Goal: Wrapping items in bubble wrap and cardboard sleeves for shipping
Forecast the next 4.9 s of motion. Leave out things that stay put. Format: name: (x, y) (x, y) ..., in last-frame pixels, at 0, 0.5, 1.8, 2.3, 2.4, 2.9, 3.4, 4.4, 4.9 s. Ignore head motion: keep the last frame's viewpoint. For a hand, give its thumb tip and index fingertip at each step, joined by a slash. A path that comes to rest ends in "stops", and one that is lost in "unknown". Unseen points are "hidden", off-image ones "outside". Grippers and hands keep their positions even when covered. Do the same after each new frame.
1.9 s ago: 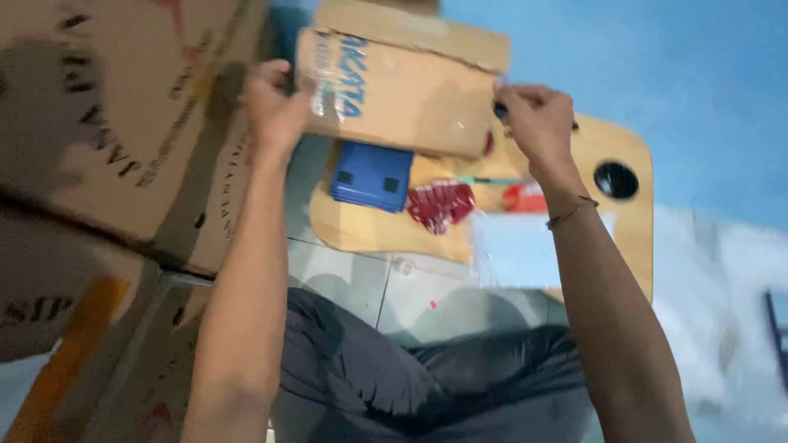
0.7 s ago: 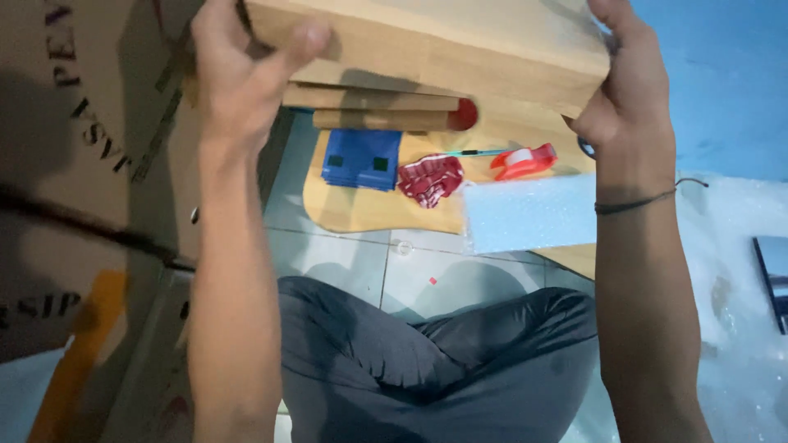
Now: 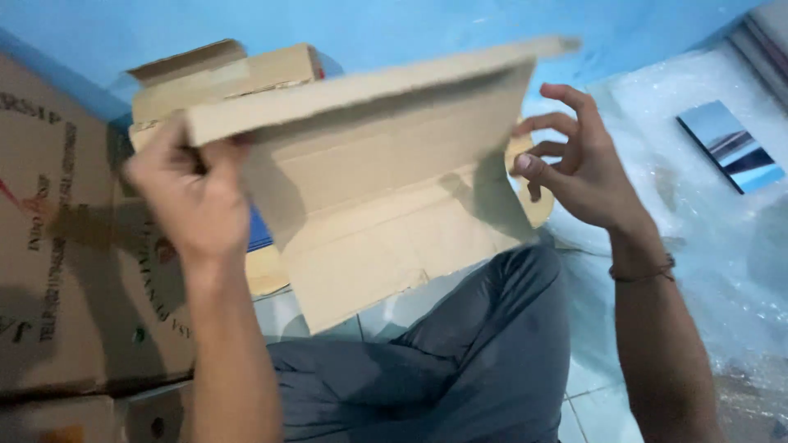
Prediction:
folded cardboard sheet with blue lettering: (388, 185) (596, 198) (618, 223) (574, 183) (534, 197) (466, 175) (469, 222) (458, 223) (455, 215)
bubble-wrapped blue and white flat item: (436, 193) (436, 193) (457, 187) (454, 115) (468, 139) (496, 169) (464, 167) (462, 182) (461, 185)
red tape dispenser: (407, 148) (430, 139) (385, 95) stops
left hand: (226, 117)/(241, 117) (424, 153)/(405, 119) (449, 241)/(454, 158) (424, 213)/(435, 109) (430, 226)/(453, 129) (461, 194)/(480, 175) (446, 161)/(465, 139) (440, 177)/(460, 160) (397, 217)/(367, 199)
right hand: (521, 166)/(542, 92) (709, 191)/(685, 198) (717, 250)/(694, 262) (657, 195)/(643, 190) (609, 169)/(595, 168) (560, 163)/(548, 174) (524, 190)/(547, 143) (520, 280)/(516, 205) (514, 250)/(541, 169)

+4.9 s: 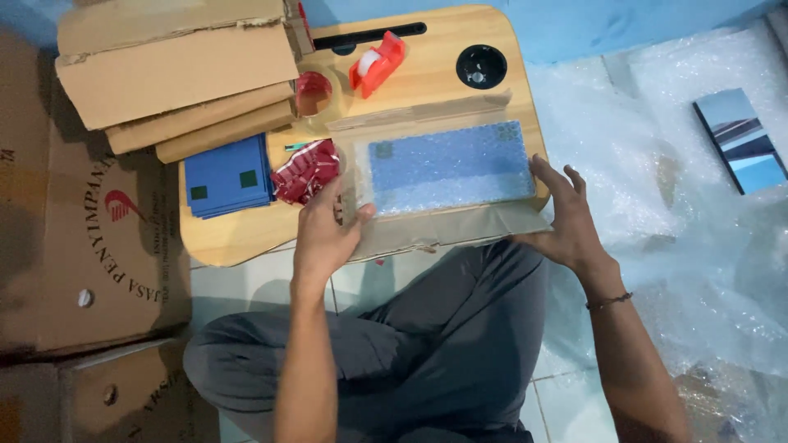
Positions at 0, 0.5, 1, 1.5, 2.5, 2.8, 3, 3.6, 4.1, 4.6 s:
folded cardboard sheet with blue lettering: (437, 203) (441, 204) (443, 210) (440, 187) (446, 172) (444, 170) (443, 172) (441, 167) (438, 167) (437, 159)
bubble-wrapped blue and white flat item: (446, 170) (431, 167) (440, 167) (450, 141) (450, 141) (450, 141) (450, 141) hidden hidden hidden
left hand: (374, 204)/(346, 182) (378, 198)/(360, 176) (399, 218)/(389, 186) (391, 214)/(386, 189) (429, 203)/(431, 107) (431, 201)/(427, 117) (431, 200)/(428, 123) (433, 181)/(423, 134) (447, 210)/(423, 137) (451, 214)/(424, 136)
right hand: (497, 241)/(532, 156) (498, 232)/(514, 171) (500, 224)/(516, 174) (509, 185)/(524, 173) (458, 198)/(480, 163) (459, 196)/(484, 156) (452, 216)/(458, 117) (451, 211)/(453, 135) (447, 183)/(454, 133) (447, 176)/(451, 138)

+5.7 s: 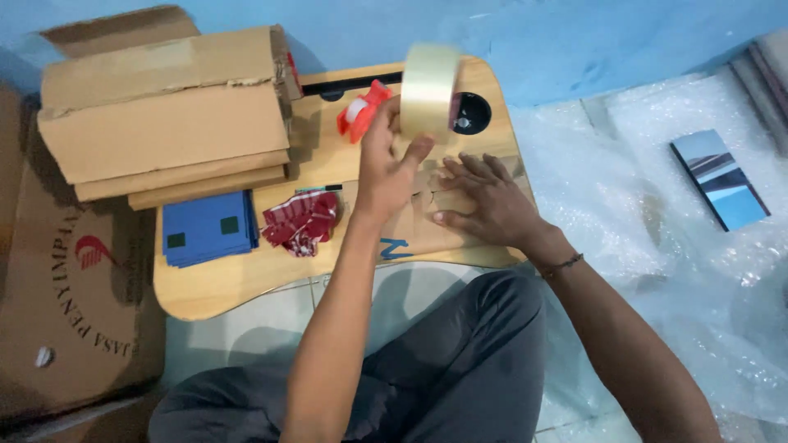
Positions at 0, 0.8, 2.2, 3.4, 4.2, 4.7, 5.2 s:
roll of clear packing tape: (430, 92) (459, 142) (484, 141) (475, 152) (477, 149) (485, 140) (482, 142)
left hand: (437, 139)/(420, 101) (440, 141)/(452, 138) (462, 171)/(464, 159) (442, 178)/(452, 167) (472, 178)/(467, 162) (465, 173)/(463, 157) (461, 175)/(465, 162)
right hand: (437, 222)/(444, 186) (478, 175)/(472, 175) (505, 167)/(491, 186) (504, 154)/(482, 160) (498, 165)/(482, 189) (497, 164)/(491, 168) (513, 149)/(515, 136)

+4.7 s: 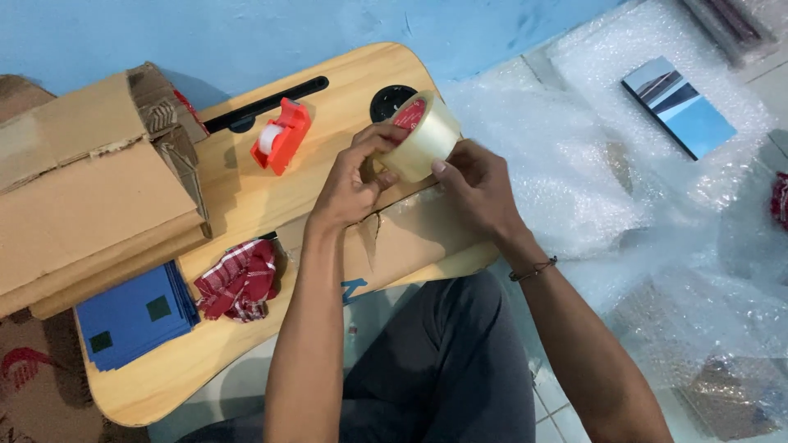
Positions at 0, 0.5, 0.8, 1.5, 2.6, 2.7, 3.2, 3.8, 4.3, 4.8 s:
roll of clear packing tape: (417, 137) (414, 140) (417, 144) (415, 142) (416, 145) (416, 144) (416, 143) (382, 139) (378, 146) (375, 142)
left hand: (406, 176)/(400, 159) (403, 176)/(404, 162) (401, 179)/(405, 163) (403, 181)/(406, 163) (417, 190)/(406, 164) (420, 190)/(405, 162) (426, 181)/(404, 160) (425, 162)/(383, 165) (419, 171)/(394, 154) (414, 171)/(381, 157)
right hand: (438, 162)/(435, 162) (451, 142)/(451, 124) (461, 138)/(457, 139) (465, 138)/(459, 140) (452, 148)/(456, 146) (454, 148)/(454, 144) (460, 146)/(454, 147) (460, 144)/(448, 152) (455, 148)/(447, 153) (457, 141)/(450, 141)

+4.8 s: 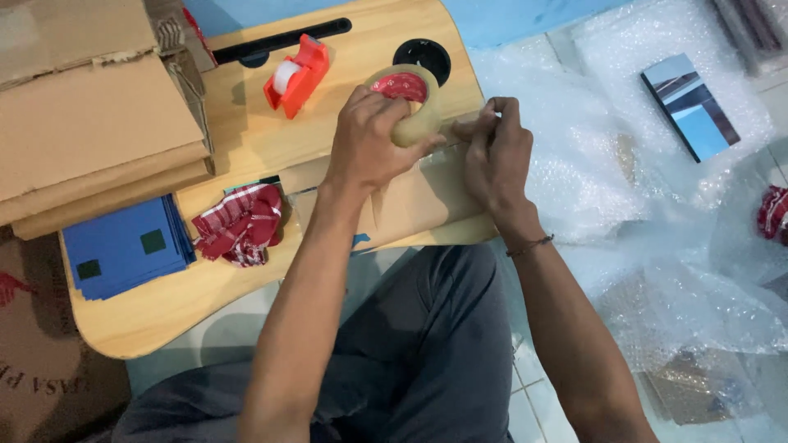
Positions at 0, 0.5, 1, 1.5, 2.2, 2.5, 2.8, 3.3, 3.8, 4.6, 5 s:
roll of clear packing tape: (404, 102) (407, 109) (414, 136) (409, 135) (372, 131) (350, 136) (351, 139) (334, 127) (330, 137) (315, 139) (333, 134)
left hand: (441, 137)/(408, 119) (437, 155)/(425, 104) (424, 166)/(422, 93) (404, 164)/(433, 115) (376, 155)/(392, 98) (392, 184)/(383, 104) (387, 180)/(383, 102) (382, 170)/(377, 96) (372, 172)/(345, 97) (351, 187)/(363, 96) (340, 150)/(355, 88)
right hand: (489, 111)/(482, 110) (493, 110)/(482, 116) (487, 114)/(480, 121) (481, 120)/(481, 121) (485, 117)/(476, 121) (483, 118)/(474, 122) (475, 117)/(473, 125) (412, 223)/(436, 118) (411, 209)/(442, 133) (423, 220)/(447, 140) (426, 206)/(450, 137)

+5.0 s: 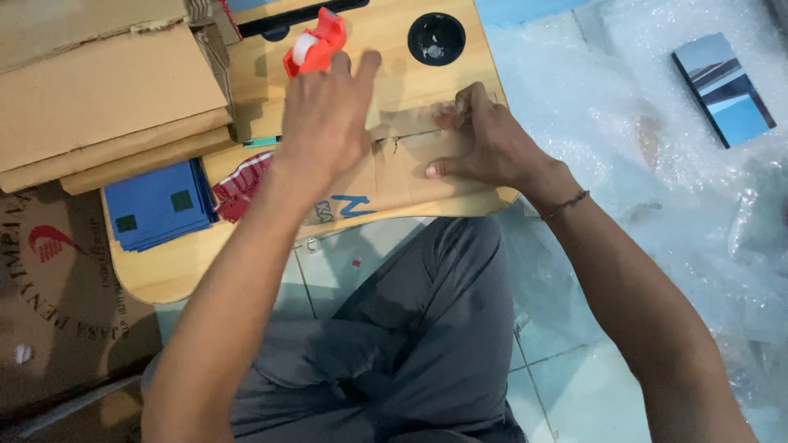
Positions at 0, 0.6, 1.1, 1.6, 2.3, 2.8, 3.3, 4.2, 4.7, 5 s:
roll of clear packing tape: (345, 103) (365, 95) (427, 61) (422, 92) (444, 99) (453, 97) (448, 100) stops
left hand: (350, 119)/(366, 58) (368, 107)/(356, 44) (429, 65)/(383, 7) (414, 93)/(384, 42) (452, 115)/(425, 66) (449, 123)/(438, 67) (456, 123)/(449, 58) (449, 125)/(446, 64) stops
right hand: (432, 179)/(458, 111) (436, 174)/(459, 107) (434, 171)/(483, 80) (455, 149)/(521, 71) (498, 93)/(533, 68) (502, 102)/(543, 76) (511, 112)/(528, 97) (512, 120)/(511, 111) (514, 119)/(505, 110) (521, 119)/(512, 105)

